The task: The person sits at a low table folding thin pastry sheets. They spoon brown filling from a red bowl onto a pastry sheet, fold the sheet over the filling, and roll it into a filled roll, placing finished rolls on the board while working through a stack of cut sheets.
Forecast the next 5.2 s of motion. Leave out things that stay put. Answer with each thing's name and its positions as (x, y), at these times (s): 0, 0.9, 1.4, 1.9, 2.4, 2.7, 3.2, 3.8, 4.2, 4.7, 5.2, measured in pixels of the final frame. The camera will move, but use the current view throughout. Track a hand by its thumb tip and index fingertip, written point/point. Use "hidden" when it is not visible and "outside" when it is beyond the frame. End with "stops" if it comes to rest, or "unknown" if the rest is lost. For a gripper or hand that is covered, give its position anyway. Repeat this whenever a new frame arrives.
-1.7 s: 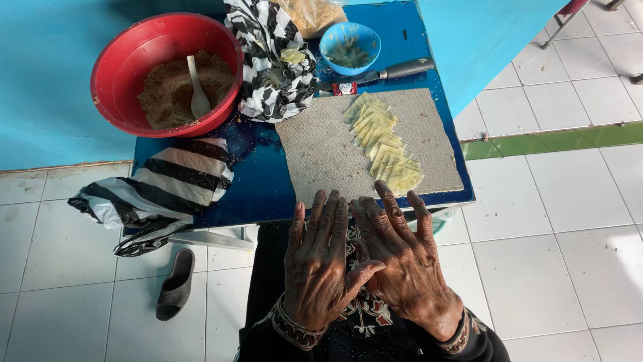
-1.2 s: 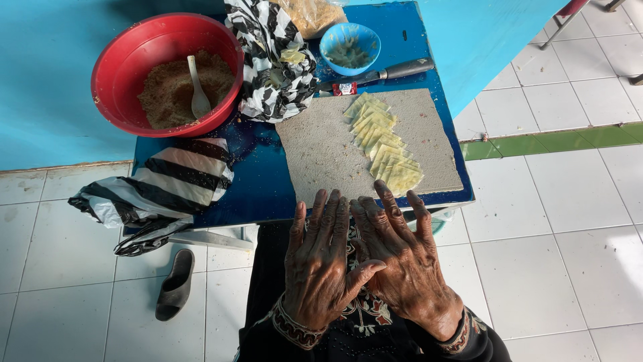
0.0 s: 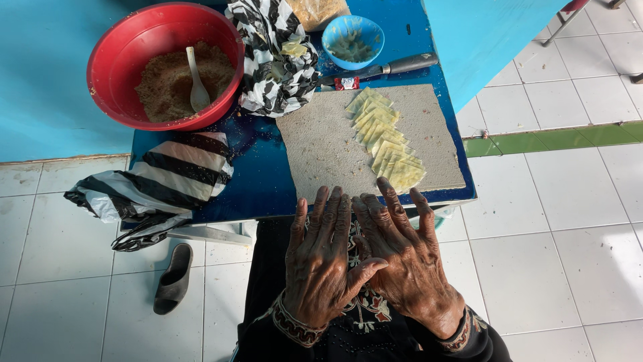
small blue bowl of paste: (353, 41) (353, 41) (353, 41) (353, 41) (356, 50) (340, 93) (338, 97) (338, 101) (342, 96) stops
left hand: (389, 264)/(344, 201) (377, 252)/(338, 198) (354, 218)/(338, 178) (343, 88)/(324, 57) (339, 95)/(307, 62) (300, 91)/(326, 93) (298, 87)/(325, 88) (307, 87)/(323, 79) (318, 87)/(322, 72) (321, 86)/(327, 71) (313, 83)/(328, 71)
right hand: (352, 251)/(355, 205) (356, 246)/(357, 209) (399, 229)/(393, 195) (415, 54)/(405, 38) (380, 50)/(383, 35) (370, 73)/(375, 53) (368, 118)/(345, 101) (358, 136)/(338, 116) (349, 143)/(341, 116) (337, 142)/(336, 119) (340, 150)/(337, 128)

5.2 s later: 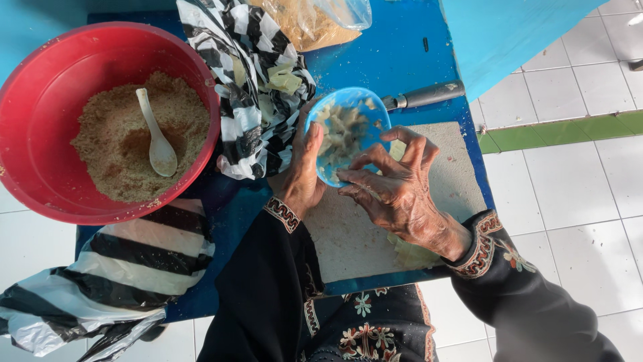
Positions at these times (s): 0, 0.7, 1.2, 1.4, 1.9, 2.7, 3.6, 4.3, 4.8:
small blue bowl of paste: (347, 136) (355, 144) (357, 148) (359, 148) (359, 148) (361, 148) (341, 150) (354, 144) (358, 149)
left hand: (310, 122)/(326, 97) (320, 128)/(337, 104) (321, 125)/(342, 103) (324, 123)/(345, 104) (318, 127)/(334, 110) (330, 126)/(348, 105) (295, 128)/(331, 119) (308, 124)/(331, 112) (305, 123)/(339, 114)
right hand: (344, 200)/(342, 175) (355, 202)/(359, 160) (361, 212)/(366, 173) (359, 212)/(355, 180) (357, 210)/(355, 188) (364, 211)/(361, 183) (332, 302)/(332, 267) (340, 207)/(342, 186) (387, 132)/(416, 78)

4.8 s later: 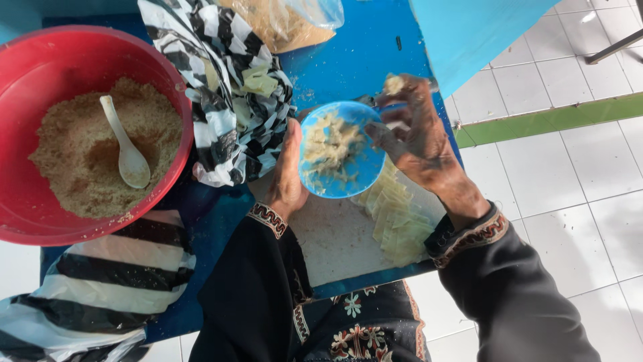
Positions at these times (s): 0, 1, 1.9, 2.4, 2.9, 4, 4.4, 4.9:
small blue bowl of paste: (340, 150) (346, 69) stops
left hand: (284, 126)/(319, 116) (364, 170)/(342, 127) (392, 263)/(386, 225) (388, 259)/(391, 244) (387, 261)/(388, 251) (383, 249)/(368, 215) (379, 244)/(367, 224) (380, 244)/(373, 226)
right hand: (367, 131)/(392, 76) (510, 186)/(447, 141) (409, 243)/(414, 217) (409, 243)/(414, 227) (388, 237)/(398, 204) (366, 206)/(377, 143) (365, 198)/(375, 133) (360, 177)/(372, 113)

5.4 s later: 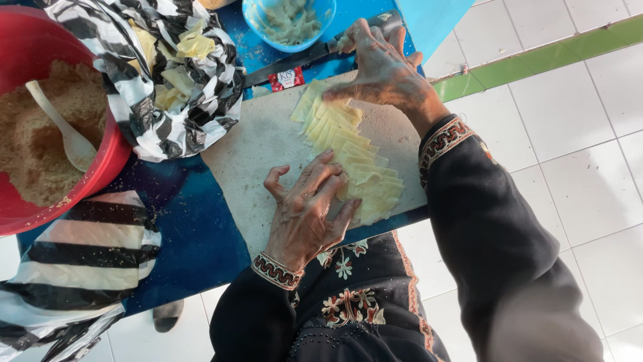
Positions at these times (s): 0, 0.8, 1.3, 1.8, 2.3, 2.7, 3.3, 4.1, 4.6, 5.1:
left hand: (355, 203)/(345, 187) (367, 208)/(341, 183) (373, 208)/(343, 184) (371, 210)/(346, 188) (371, 210)/(345, 187) (372, 209)/(345, 184) (372, 210)/(345, 185) (355, 192)/(347, 183) (352, 185)/(326, 139) (346, 158)/(318, 118)
right hand: (331, 102)/(348, 46) (379, 183)/(380, 141) (340, 141)/(348, 128) (331, 119)/(342, 66) (319, 93)/(345, 61) (330, 74)/(341, 51) (345, 126)/(352, 111) (327, 113)/(331, 98) (328, 107)/(331, 62) (329, 90)/(334, 62)

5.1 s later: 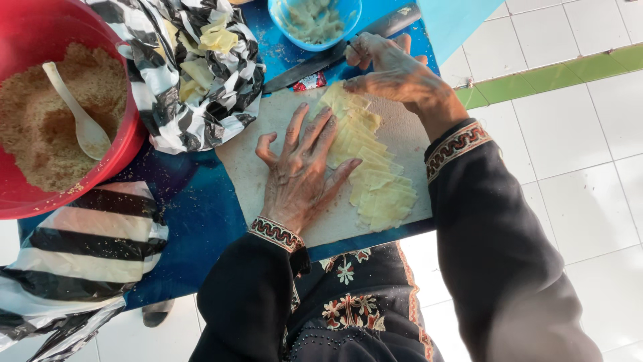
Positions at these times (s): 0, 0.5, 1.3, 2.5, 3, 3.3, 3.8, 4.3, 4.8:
left hand: (357, 162)/(333, 121) (357, 162)/(334, 123) (357, 161)/(335, 124) (357, 163)/(336, 121) (357, 165)/(335, 123) (357, 163)/(335, 122) (363, 177)/(332, 120) (362, 175)/(332, 118) (373, 201)/(333, 121)
right hand: (344, 93)/(351, 66) (353, 98)/(344, 94) (337, 99)/(337, 78) (346, 94)/(359, 62) (351, 103)/(361, 68) (371, 126)/(380, 86) (359, 150)/(358, 76) (372, 141)/(384, 95) (367, 173)/(369, 108)

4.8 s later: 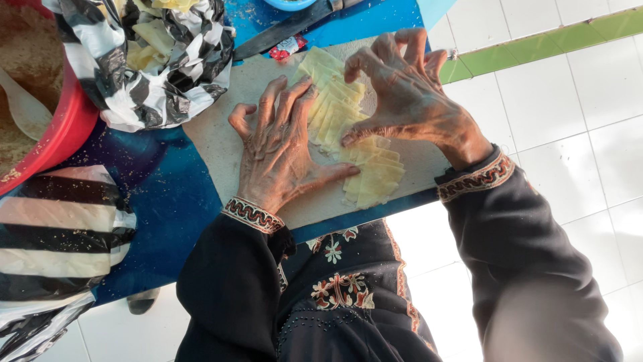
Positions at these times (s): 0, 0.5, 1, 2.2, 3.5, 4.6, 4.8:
left hand: (359, 178)/(314, 93) (358, 179)/(313, 93) (361, 191)/(312, 91) (370, 192)/(298, 91) (369, 190)/(302, 85) stops
right hand: (352, 149)/(352, 79) (356, 120)/(369, 63) (369, 173)/(360, 102) (337, 124)/(345, 42) (367, 165)/(367, 111) (363, 157)/(365, 90) (343, 125)/(350, 55)

